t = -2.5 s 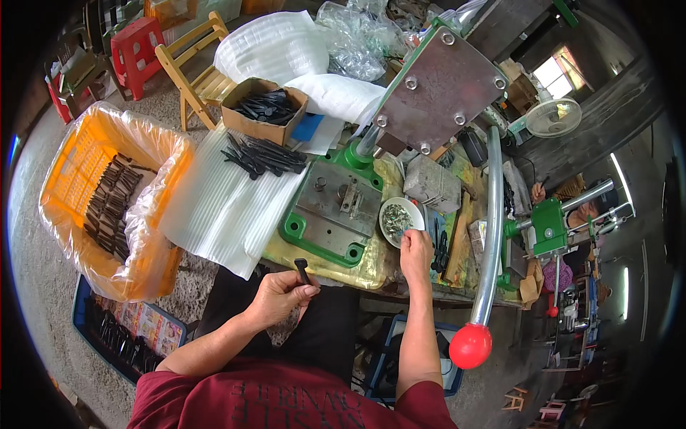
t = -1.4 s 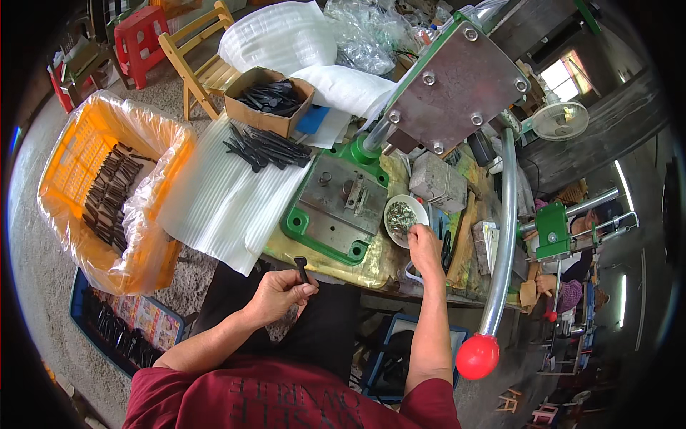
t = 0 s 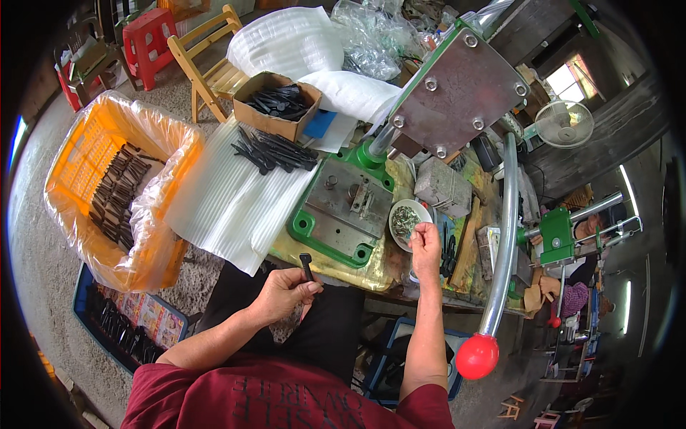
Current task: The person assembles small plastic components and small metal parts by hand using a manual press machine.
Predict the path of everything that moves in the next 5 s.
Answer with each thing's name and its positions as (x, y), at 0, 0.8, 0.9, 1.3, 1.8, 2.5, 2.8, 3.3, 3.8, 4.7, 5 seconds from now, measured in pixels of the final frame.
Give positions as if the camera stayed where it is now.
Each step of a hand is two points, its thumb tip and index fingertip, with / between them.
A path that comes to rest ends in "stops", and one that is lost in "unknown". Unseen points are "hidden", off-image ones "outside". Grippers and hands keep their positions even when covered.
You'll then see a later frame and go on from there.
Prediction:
black plastic temple arm: (309, 273) (314, 247) (313, 248) (312, 250) (314, 257) (307, 250) (306, 247) (307, 243) (337, 171) (365, 171) (366, 173)
small metal hinge part: (413, 231) (343, 274) (342, 275) (340, 277) (336, 280) (335, 274) (333, 272) (335, 267) (346, 195) hidden hidden
left hand: (317, 282)/(319, 286) (321, 255)/(329, 252) (319, 254)/(327, 251) (318, 257)/(326, 255) (323, 267)/(330, 263) (313, 255)/(321, 251) (312, 252)/(319, 249) (316, 249)/(321, 246) (344, 179)/(346, 179) (364, 180)/(360, 173) (362, 181)/(360, 175)
right hand: (413, 231)/(415, 228) (351, 273)/(360, 261) (349, 274)/(359, 262) (344, 277)/(354, 265) (345, 275)/(355, 268) (345, 270)/(353, 260) (340, 271)/(352, 259) (342, 266)/(355, 258) (354, 271)/(360, 265) (368, 277)/(372, 270) (431, 286)/(432, 277)

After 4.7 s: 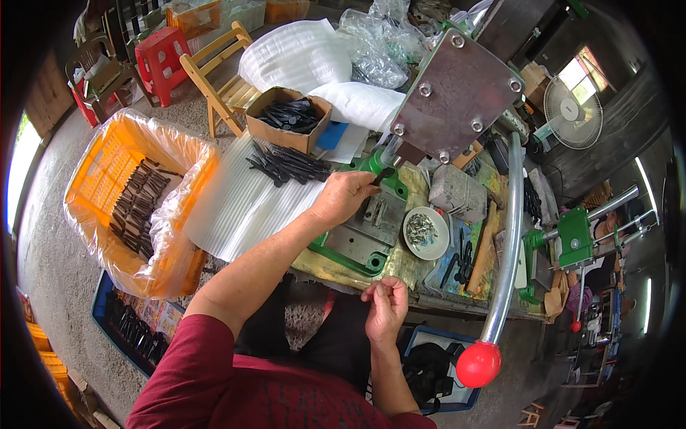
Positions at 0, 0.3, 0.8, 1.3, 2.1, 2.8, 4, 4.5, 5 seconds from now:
black plastic temple arm: (376, 181) (377, 183) (379, 183) (379, 184) (379, 188) (382, 185) (383, 178) (315, 186) (266, 223)
steel press lever with red ball knob: (509, 260) (509, 260) (515, 262) (522, 270) (499, 253) (478, 231) (494, 243) (497, 246) (494, 255)
left hand: (375, 190)/(371, 183) (374, 192)/(372, 186) (377, 191)/(375, 184) (377, 192)/(376, 186) (375, 197)/(375, 189) (378, 194)/(377, 185) (379, 184)/(377, 178) (316, 196)/(312, 189) (269, 232)/(262, 220)
right hand: (381, 286)/(385, 280) (443, 295)/(444, 285) (474, 403)/(478, 352) outside/(474, 384) (417, 363)/(437, 358) (397, 315)/(410, 323) (410, 351)/(427, 344) (419, 373)/(429, 354) (446, 390)/(455, 357)

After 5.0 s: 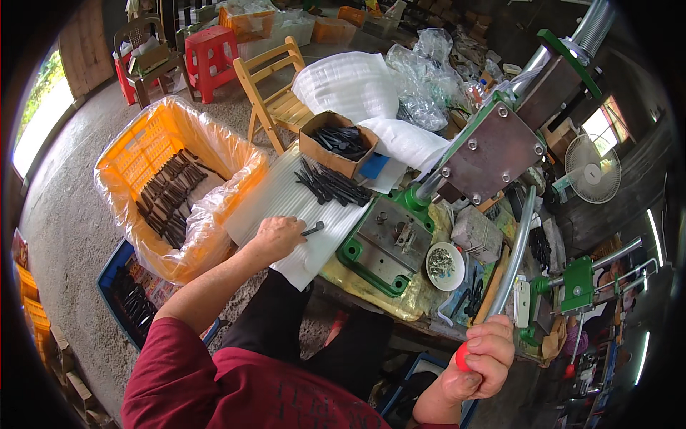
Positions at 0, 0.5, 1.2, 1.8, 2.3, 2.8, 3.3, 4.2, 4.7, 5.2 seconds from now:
black plastic temple arm: hidden hidden (307, 174) (358, 275) (364, 284) (345, 295) (330, 324) (334, 319) (356, 286) (355, 279)
steel press lever with red ball knob: (513, 268) (521, 267) (520, 284) stops
small metal hinge part: hidden hidden hidden hidden hidden hidden hidden (449, 276) (415, 292) (379, 304)
left hand: (304, 242)/(299, 230) (313, 188)/(316, 177) (310, 181)/(309, 173) (351, 256)/(356, 255) (374, 297)/(376, 293) (354, 304)/(355, 305) (332, 334)/(332, 331) (339, 330)/(339, 328) (367, 298)/(370, 299) (362, 284)/(371, 284)
right hand: (466, 382)/(472, 359) (477, 402)/(497, 366) (490, 360)/(500, 335) (372, 294)/(368, 291) (377, 303)/(372, 304) (453, 284)/(455, 283) (438, 280)/(442, 281) (447, 278)/(452, 274) (415, 292)/(424, 289) (381, 304)/(391, 299)

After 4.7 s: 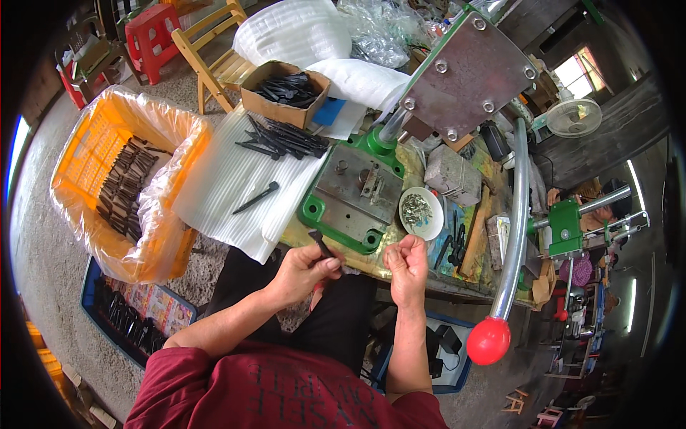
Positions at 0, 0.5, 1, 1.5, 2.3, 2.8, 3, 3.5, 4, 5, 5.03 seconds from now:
black plastic temple arm: (324, 249) (320, 242) (322, 245) (320, 243) (345, 150) (356, 152) (359, 152) (374, 160) (378, 160) (379, 167) (379, 166)
steel press lever with red ball knob: (516, 240) (516, 240) (516, 240) (516, 240) (516, 240) (516, 240) (516, 240) (513, 235) (545, 226) (467, 208) (467, 206)
small metal hinge part: (390, 248) (351, 267) (350, 271) (346, 265) (358, 174) hidden hidden hidden hidden hidden hidden
left hand: (337, 261)/(341, 262) (329, 247)/(338, 246) (333, 253)/(342, 252) (332, 252)/(339, 248) (357, 158)/(358, 159) (362, 161)/(363, 160) (363, 161)/(364, 160) (369, 168)/(365, 166) (376, 170)/(370, 164) (376, 175)/(374, 169) (376, 174)/(374, 168)
right hand: (391, 248)/(401, 243) (354, 267)/(364, 260) (353, 269)/(364, 263) (354, 261)/(365, 255) (376, 266)/(377, 263) (377, 269)/(378, 266) (379, 270)/(379, 267) (507, 309)/(507, 287) (470, 411)/(470, 357) (383, 279)/(399, 287) (384, 279)/(400, 286)

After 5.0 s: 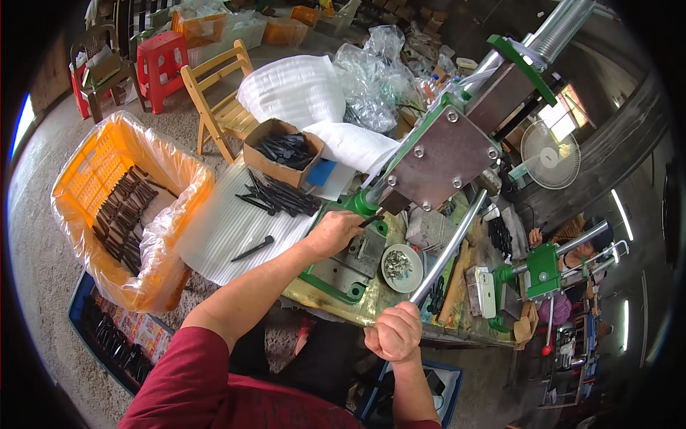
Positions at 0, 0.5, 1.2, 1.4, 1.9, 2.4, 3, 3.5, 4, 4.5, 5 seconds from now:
black plastic temple arm: (366, 223) (367, 220) (369, 218) (367, 219) (367, 217) (361, 218) (257, 235) (251, 243) stops
black plastic temple arm: hidden hidden hidden hidden hidden hidden hidden hidden hidden (232, 150) (287, 270)
steel press lever with red ball knob: (441, 263) (483, 280) (444, 260) (456, 271) (467, 273) (463, 271) (480, 280) (488, 274) (492, 293) stops
left hand: (363, 231)/(361, 225) (364, 227)/(360, 221) (365, 227)/(358, 221) (363, 227)/(359, 221) (361, 225)/(361, 218) (357, 226)/(354, 219) (253, 244)/(248, 238) (255, 221)/(253, 212) (256, 197)/(259, 191) (229, 172)/(234, 165) (269, 248)/(271, 249)
right hand: (367, 324)/(381, 331) (467, 391)/(450, 380) (374, 320)/(383, 327) (387, 348)/(399, 350) (402, 367)/(418, 361) (405, 376)/(416, 365) (448, 393)/(457, 371) (497, 381)/(501, 349) (458, 343)/(457, 318) (422, 330)/(417, 317) (328, 306)/(328, 299)

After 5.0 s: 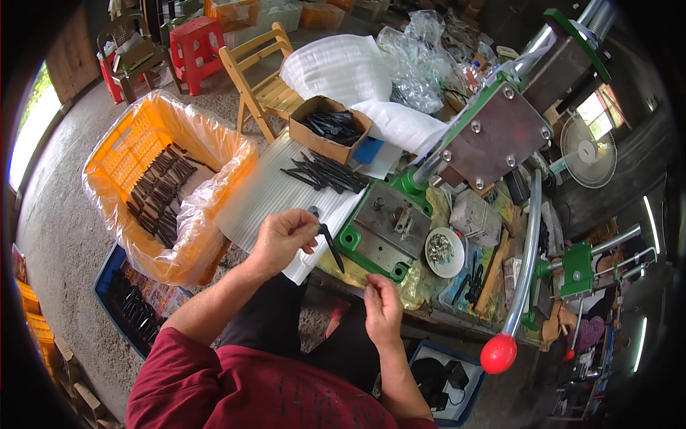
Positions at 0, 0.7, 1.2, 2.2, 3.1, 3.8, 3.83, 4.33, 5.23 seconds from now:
black plastic temple arm: (332, 248) (353, 275) (336, 273) (330, 289) (330, 292) (331, 295) (332, 296) (349, 271) (354, 263)
small metal hinge part: hidden hidden hidden hidden hidden (450, 262) (451, 262) (425, 273) hidden
left hand: (316, 225)/(318, 226) (355, 281)/(364, 275) (343, 279)/(343, 280) (335, 298)/(336, 294) (334, 301)/(335, 296) (335, 304)/(336, 301) (337, 304)/(338, 300) (356, 282)/(359, 284) (358, 269)/(364, 268)
right hand: (370, 288)/(370, 280) (366, 297)/(352, 301) (420, 289)/(418, 288) (444, 266)/(445, 264) (445, 269)/(446, 266) (450, 265)/(454, 261) (450, 265)/(455, 260) (428, 274)/(438, 268) unknown

